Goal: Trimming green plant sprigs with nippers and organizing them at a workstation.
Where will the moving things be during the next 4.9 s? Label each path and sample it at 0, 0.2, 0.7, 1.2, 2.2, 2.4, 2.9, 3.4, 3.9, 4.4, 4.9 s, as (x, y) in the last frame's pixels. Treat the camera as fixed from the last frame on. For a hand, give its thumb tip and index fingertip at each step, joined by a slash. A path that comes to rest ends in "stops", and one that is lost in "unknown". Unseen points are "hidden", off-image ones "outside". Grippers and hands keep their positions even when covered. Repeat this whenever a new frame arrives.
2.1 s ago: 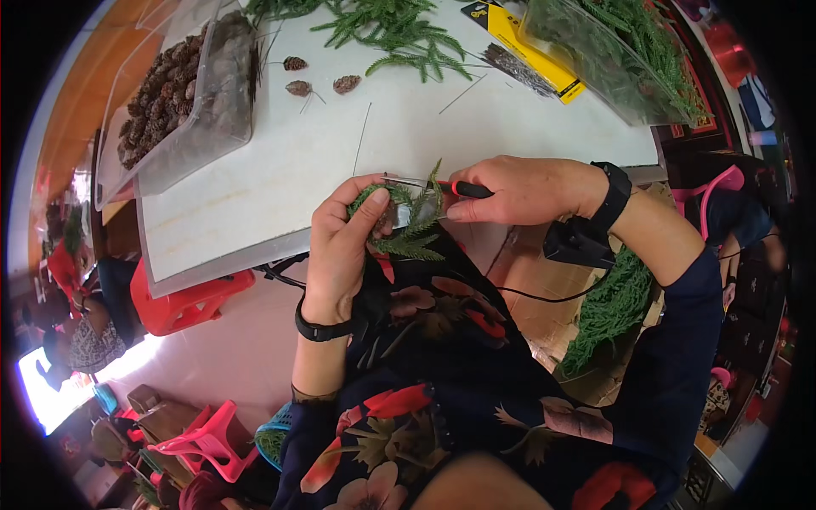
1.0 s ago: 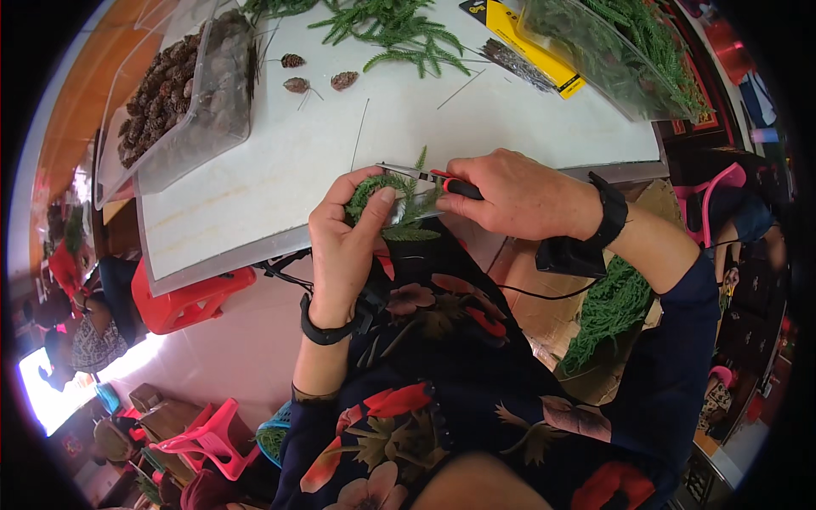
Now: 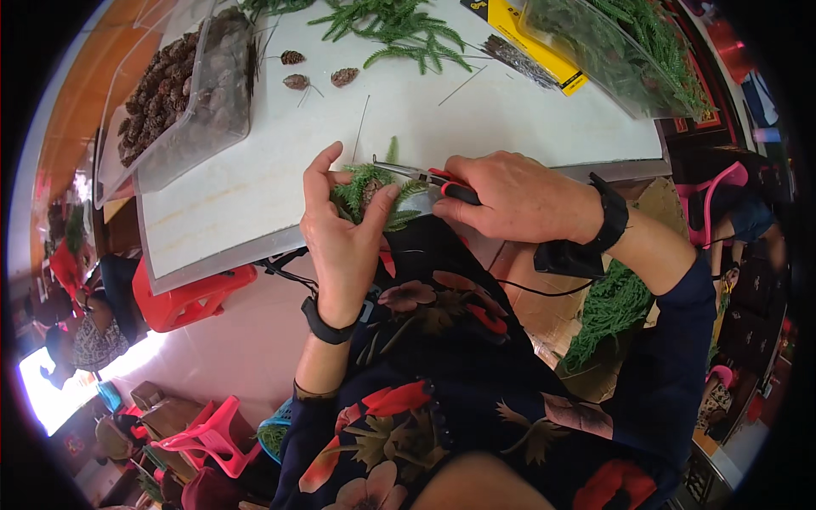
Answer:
red and black needle-nose pliers: (431, 177) (429, 179) (428, 182) (434, 168) (428, 182) (430, 183) (427, 177) (451, 181) (585, 89) (701, 50) (704, 26)
green sprig with attached pine cone: (375, 195) (371, 195) (366, 188) (388, 219) (386, 219) (387, 216) (382, 205) (393, 193) (489, 69) (670, 18) hidden
left hand: (391, 190)/(342, 149) (388, 192)/(336, 147) (385, 195)/(343, 148) (381, 202)/(379, 175) (365, 188)/(386, 178) (368, 190)/(387, 178) (384, 194)/(374, 173) (385, 196)/(376, 168) (363, 187)/(340, 153) (347, 184)/(341, 173) (350, 189)/(345, 176)
right hand: (445, 211)/(461, 187) (440, 209)/(456, 189) (438, 212)/(448, 192) (452, 203)/(442, 168) (447, 210)/(438, 183) (448, 213)/(445, 187) (435, 210)/(439, 187) (440, 207)/(431, 182) (549, 112)/(548, 89) (686, 32)/(688, 55) (672, 24)/(674, 16)

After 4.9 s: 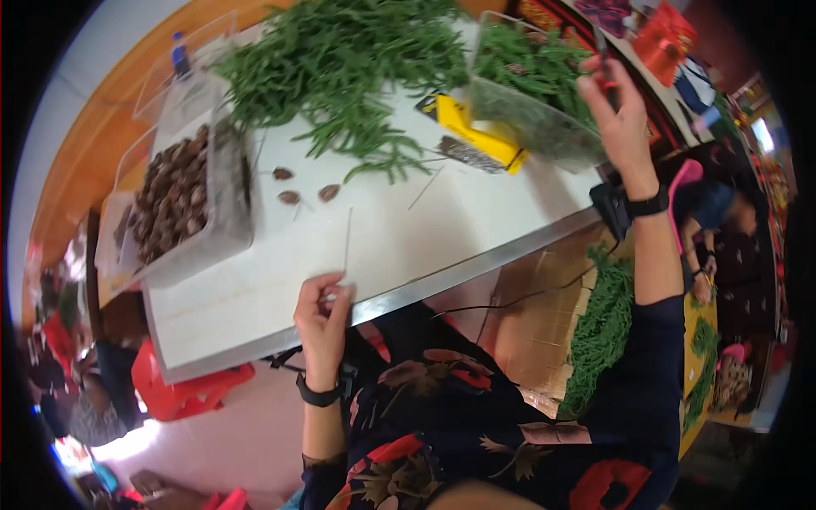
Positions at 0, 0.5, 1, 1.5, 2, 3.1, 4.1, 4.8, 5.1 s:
red and black needle-nose pliers: (607, 70) (374, 199) (374, 218) (382, 213) stops
small wired pine cone: (289, 198) (288, 204) (286, 210) (333, 204) (365, 176) (410, 156) (390, 151) (366, 198) (372, 175)
left hand: (342, 292)/(337, 281) (304, 214)/(304, 201) (282, 218)/(286, 202) (340, 210)/(324, 202) (372, 184)/(359, 179) (373, 177)/(360, 165) (284, 168)/(276, 152) (280, 176)/(276, 158) (293, 168)/(296, 151)
right hand: (581, 81)/(583, 71) (384, 221)/(385, 191) (386, 240)/(380, 204) (374, 213)/(379, 188) (381, 168)/(371, 157) (412, 138)/(400, 146) (393, 124)/(383, 137) (357, 171)/(352, 186) (366, 153)/(361, 168)

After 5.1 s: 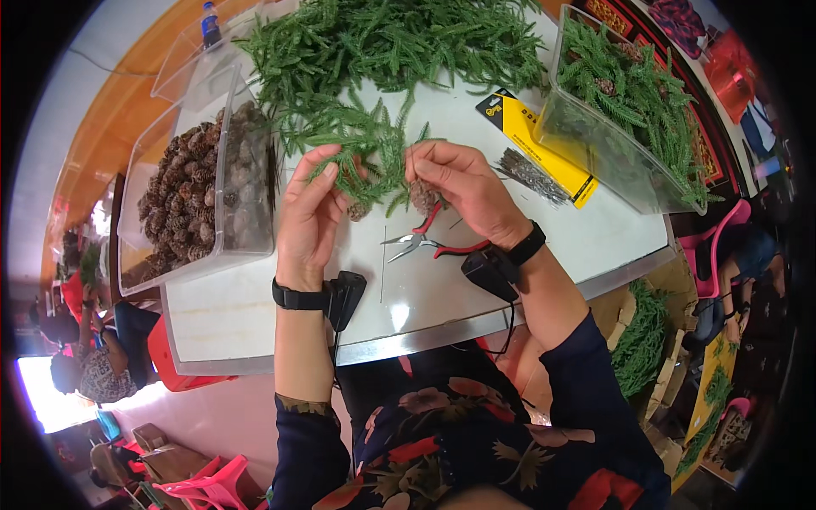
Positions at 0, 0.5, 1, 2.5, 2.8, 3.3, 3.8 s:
small wired pine cone: (423, 195) (425, 184) (417, 206) (391, 259) (382, 306) hidden hidden
green branching sprig: (353, 166) (353, 140) (359, 168) (347, 236) (343, 272) (348, 297) (343, 304)
left hand: (327, 171)/(333, 148) (333, 160)/(338, 138) (334, 169)/(341, 146) (343, 246)/(331, 235) (337, 280)/(325, 270) (346, 309)/(335, 300) (330, 314)/(335, 305)
right hand: (419, 167)/(411, 184) (425, 157)/(413, 170) (411, 180)/(406, 196) (385, 231)/(387, 236) (366, 291)/(375, 291) (370, 303)/(381, 298) (360, 313)/(370, 307)

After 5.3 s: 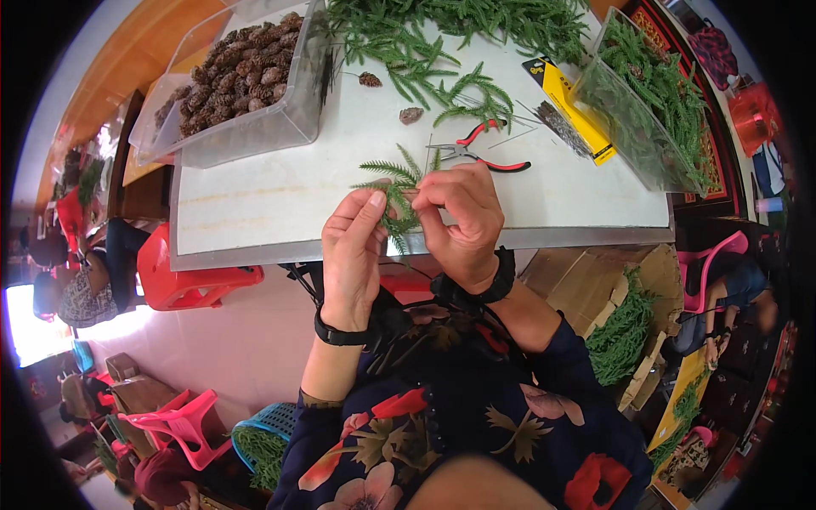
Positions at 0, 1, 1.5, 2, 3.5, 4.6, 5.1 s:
green branching sprig: (399, 194) (401, 202) (397, 199) (406, 203) (413, 239) (432, 250) (407, 225)
left hand: (378, 196)/(389, 189) (385, 213)/(389, 205) (388, 216)/(391, 213) (403, 220)/(395, 218) (405, 226)/(405, 216) (421, 238)/(421, 228) (393, 214)/(391, 204)
right hand: (425, 195)/(424, 201) (416, 217)/(423, 203) (420, 218)/(421, 215) (411, 234)/(417, 227) (416, 211)/(415, 209) (437, 233)/(431, 219) (488, 172)/(490, 159)

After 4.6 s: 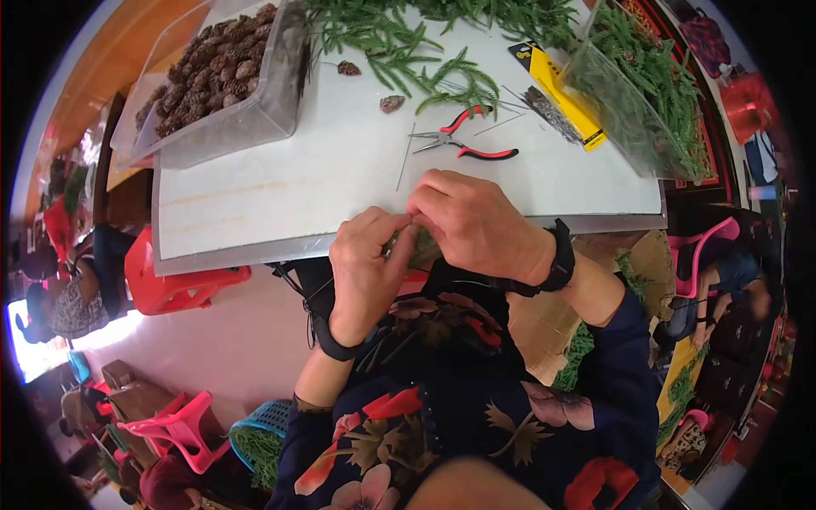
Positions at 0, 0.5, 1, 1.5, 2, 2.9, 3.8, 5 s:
red and black needle-nose pliers: (454, 139) (454, 137) (489, 147) (452, 177) (471, 144) (450, 207) (433, 201) (423, 223)
green branching sprig: (418, 242) (391, 217) (398, 240) (419, 247) (422, 252) (395, 264) (393, 221) (390, 219)
left hand: (406, 230)/(406, 220) (376, 207)/(374, 197) (377, 221)/(386, 216) (406, 225)/(418, 220) (408, 225)/(420, 222) (380, 233)/(386, 234) (385, 205)/(382, 198) (378, 209)/(378, 204)
right hand: (423, 225)/(415, 211) (475, 160)/(476, 146) (484, 150)/(495, 162) (464, 196)/(450, 196) (465, 174)/(448, 161) (479, 228)/(449, 199) (466, 232)/(461, 205) (424, 237)/(423, 223)

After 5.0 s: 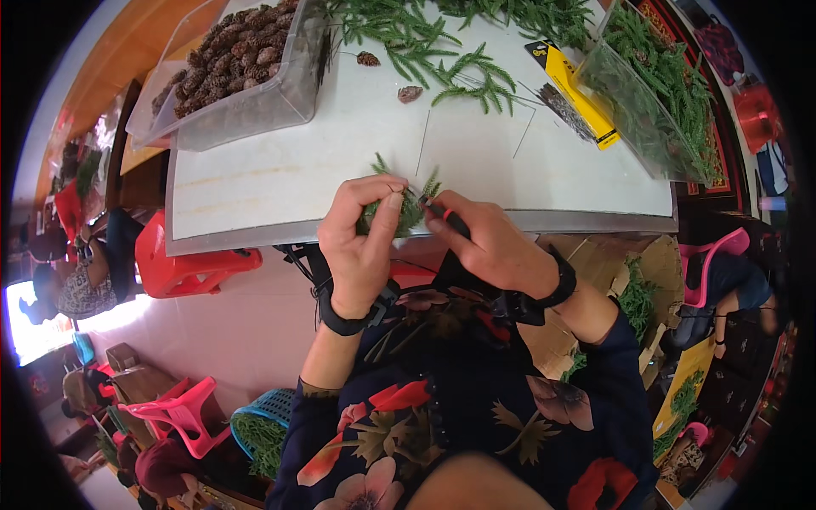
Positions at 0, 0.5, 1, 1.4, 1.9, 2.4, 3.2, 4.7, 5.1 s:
red and black needle-nose pliers: (436, 210) (454, 192) (453, 195) (449, 190) (454, 198) (453, 198) (458, 201) (447, 186) (454, 187)
small wired pine cone: hidden (388, 242) (383, 247) hidden hidden hidden hidden hidden (392, 222)
green branching sprig: (403, 204) (397, 253) (395, 259) (398, 226) (392, 270) (398, 227) (385, 279) (402, 220) (408, 222)
left hand: (391, 194)/(392, 190) (390, 206)/(395, 204) (393, 210)/(397, 214) (391, 194)/(394, 194) (393, 219)/(402, 219) (398, 203)/(400, 202) (398, 226)/(408, 219) (385, 188)/(390, 180) (389, 192)/(396, 179)
right hand: (436, 225)/(436, 212) (480, 201)/(448, 170) (478, 202)/(451, 181) (478, 213)/(464, 184) (477, 202)/(449, 178) (483, 218)/(466, 194) (480, 201)/(457, 183) (464, 210)/(472, 189) (465, 211)/(476, 192)

